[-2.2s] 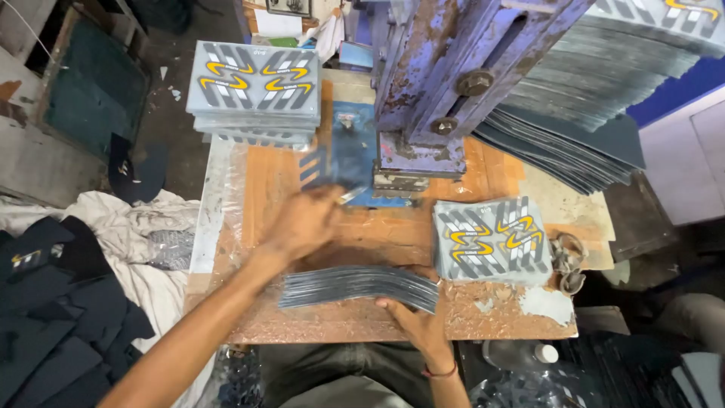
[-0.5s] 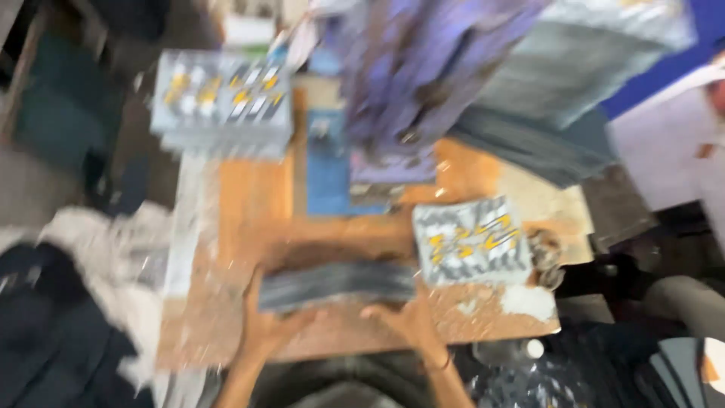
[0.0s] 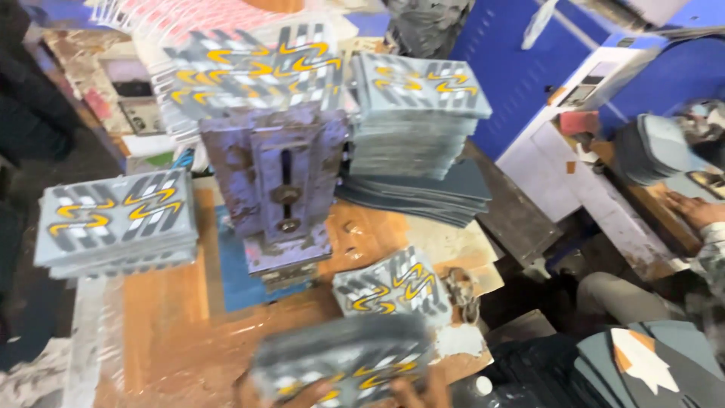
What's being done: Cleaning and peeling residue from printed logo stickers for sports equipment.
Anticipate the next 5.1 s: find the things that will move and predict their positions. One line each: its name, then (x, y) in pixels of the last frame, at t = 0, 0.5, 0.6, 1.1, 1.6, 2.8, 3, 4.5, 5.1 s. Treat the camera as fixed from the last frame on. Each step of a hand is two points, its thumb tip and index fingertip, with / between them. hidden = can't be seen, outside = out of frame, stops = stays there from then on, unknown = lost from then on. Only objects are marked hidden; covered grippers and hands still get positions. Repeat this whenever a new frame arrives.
bundle of grey printed panels: (343, 357) (438, 52) (415, 73) (398, 74) (391, 69) hidden hidden hidden hidden
crumpled beige rag: (462, 297) (462, 297) (462, 297) (462, 297) (462, 297) (462, 297) (462, 297) (468, 349) (479, 367)
clear striped logo sticker sheet: (391, 290) (391, 290) (391, 290) (391, 290) (391, 290) (391, 290) (391, 290) (381, 297) (366, 293)
right hand: (398, 374)/(409, 360) (485, 57)/(472, 70) (463, 57)/(455, 68) (454, 62)/(437, 85) (443, 73)/(437, 69) (493, 274)/(509, 250) (496, 311)/(511, 297) (470, 352)/(468, 334) (483, 369)/(480, 351)

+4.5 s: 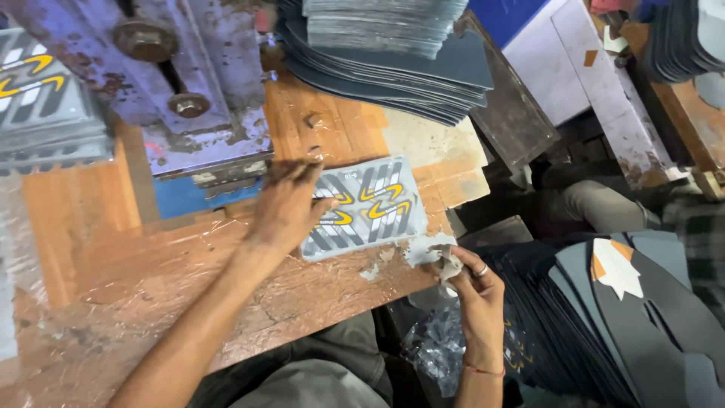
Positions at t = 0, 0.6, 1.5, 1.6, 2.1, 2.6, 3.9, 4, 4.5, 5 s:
crumpled beige rag: (449, 266) (457, 283) (453, 286) (452, 282) (433, 215) (455, 241) (425, 153) (427, 156) stops
clear striped logo sticker sheet: (360, 207) (341, 202) (357, 205) (357, 205) (357, 205) (365, 197) (366, 198) (364, 195) (365, 201) (359, 208)
left hand: (337, 210)/(317, 162) (371, 239)/(357, 232) (357, 254)/(338, 215) (339, 236)/(308, 193) (356, 260)/(295, 190) (343, 216)/(343, 206) (342, 209)/(331, 208) (341, 207)/(328, 213) (335, 206)/(317, 221) (341, 219)/(338, 220)
right hand: (451, 268)/(450, 251) (461, 285)/(460, 268) (456, 291)/(457, 272) (455, 286)/(456, 268) (437, 213)/(433, 212) (462, 233)/(461, 234) (428, 155)/(434, 140) (424, 164)/(440, 141) (409, 219)/(425, 195) (414, 209)/(430, 189)

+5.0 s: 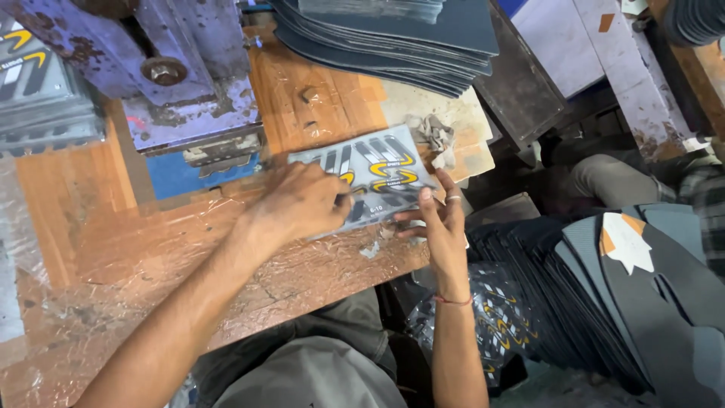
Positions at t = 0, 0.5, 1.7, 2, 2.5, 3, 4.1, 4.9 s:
crumpled beige rag: (434, 137) (434, 137) (439, 159) (450, 184) (402, 227) (368, 173) (406, 208) (415, 229)
clear striped logo sticker sheet: (365, 190) (446, 272) hidden hidden hidden hidden hidden hidden
left hand: (346, 202)/(344, 203) (424, 288)/(445, 194) (327, 198)/(306, 172) (354, 192)/(325, 142) (353, 175)/(336, 146) (346, 178)/(339, 147) (354, 169)/(341, 140) (347, 165)/(345, 155)
right hand: (422, 192)/(438, 171) (462, 275)/(506, 206) (436, 166)/(433, 148) (443, 187)/(451, 165) (406, 234)/(405, 222) (366, 180)/(361, 172) (401, 218)/(412, 219) (412, 232)/(409, 222)

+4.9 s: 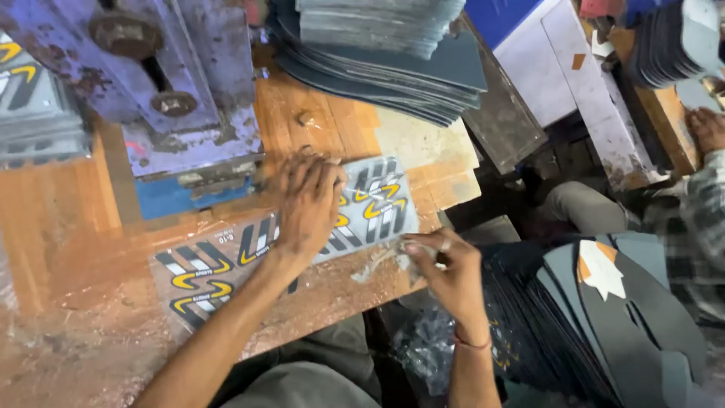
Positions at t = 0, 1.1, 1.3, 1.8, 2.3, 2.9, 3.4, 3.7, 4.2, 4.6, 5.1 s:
crumpled beige rag: (408, 252) (378, 180) (368, 190) (438, 285) (449, 267) (391, 244) (366, 207) (421, 256) (426, 246) (366, 170) (378, 163)
clear striped logo sticker sheet: (351, 204) (241, 286) (241, 286) (241, 286) (241, 286) hidden hidden hidden hidden hidden hidden
clear striped logo sticker sheet: hidden (347, 212) (347, 212) (352, 206) (330, 239) (227, 279) (227, 279) (227, 279) hidden hidden hidden
clear striped logo sticker sheet: hidden hidden hidden hidden hidden (348, 205) (348, 205) (353, 201) (248, 262) (171, 316) (171, 316)
clear striped logo sticker sheet: hidden hidden hidden hidden hidden hidden hidden hidden (348, 201) (285, 230) (233, 266)
left hand: (341, 185)/(339, 175) (344, 194)/(336, 167) (339, 192)/(334, 171) (337, 177)/(339, 171) (292, 203)/(300, 190) (340, 190)/(330, 161) (339, 191)/(330, 171) (344, 177)/(340, 172) (243, 227)/(239, 197) (339, 197)/(319, 157) (275, 228)/(267, 178)
right hand: (403, 252)/(401, 242) (371, 184)/(370, 176) (361, 191)/(362, 192) (442, 276)/(441, 267) (454, 256)/(451, 248) (397, 233)/(408, 240) (359, 209)/(359, 207) (417, 254)/(416, 243) (435, 240)/(433, 228) (353, 170)/(368, 180) (363, 159)/(363, 152)

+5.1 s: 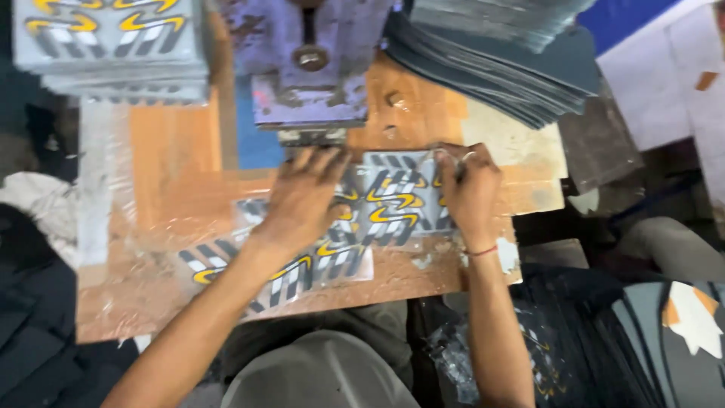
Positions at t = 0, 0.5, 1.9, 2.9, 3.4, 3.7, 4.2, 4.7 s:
crumpled beige rag: (455, 161) (474, 230) (316, 261) (428, 196) (477, 201) (449, 254) (480, 251) (441, 171)
clear striped logo sticker sheet: hidden (417, 193) (417, 193) (417, 193) (417, 193) (425, 197) (269, 244) (214, 245)
left hand: (342, 207)/(345, 157) (343, 204)/(338, 142) (248, 275)/(208, 227) (406, 181)/(403, 153) (407, 179)/(402, 159) (408, 178)/(402, 161) (242, 224)/(245, 210) (412, 176)/(406, 148)
right hand: (441, 155)/(442, 147) (489, 225)/(490, 217) (304, 262)/(303, 253) (428, 195)/(422, 188) (472, 199)/(474, 189) (452, 257)/(451, 246) (489, 255)/(490, 243) (436, 176)/(430, 165)

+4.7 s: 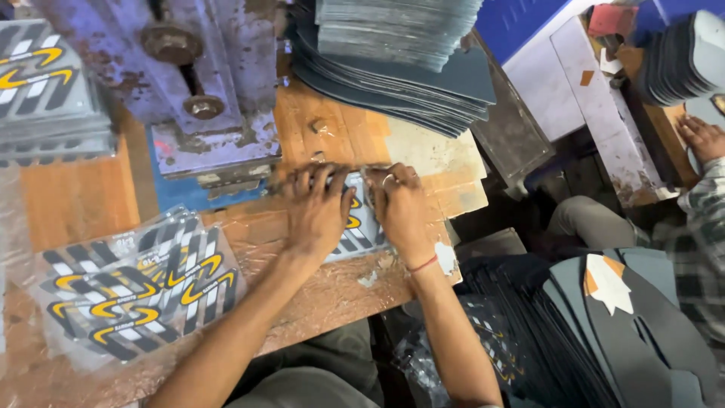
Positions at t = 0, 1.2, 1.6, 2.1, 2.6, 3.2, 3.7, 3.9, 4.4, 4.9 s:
crumpled beige rag: (378, 181) (413, 259) (428, 254) (423, 266) (396, 191) (438, 203) (403, 261) (431, 277) (432, 236) (375, 218)
clear striped logo sticker sheet: (353, 215) (353, 215) (353, 215) (369, 207) (166, 293) (166, 293) (166, 293) (166, 293) hidden hidden
clear striped logo sticker sheet: hidden hidden hidden hidden (364, 211) (364, 211) (364, 211) (366, 208) (180, 283) (151, 303)
left hand: (353, 190)/(343, 164) (353, 184)/(350, 177) (352, 185)/(348, 175) (351, 189)/(348, 182) (314, 222)/(304, 180) (355, 195)/(353, 172) (348, 191)/(351, 172) (344, 191)/(355, 170) (213, 250)/(235, 222) (354, 194)/(351, 171)
right hand: (375, 187)/(367, 177) (407, 270)/(408, 257) (426, 247)/(427, 250) (418, 271)/(420, 265) (391, 194)/(389, 188) (429, 209)/(430, 205) (405, 275)/(406, 267) (423, 280)/(423, 275) (423, 240)/(424, 235) (377, 222)/(374, 218)

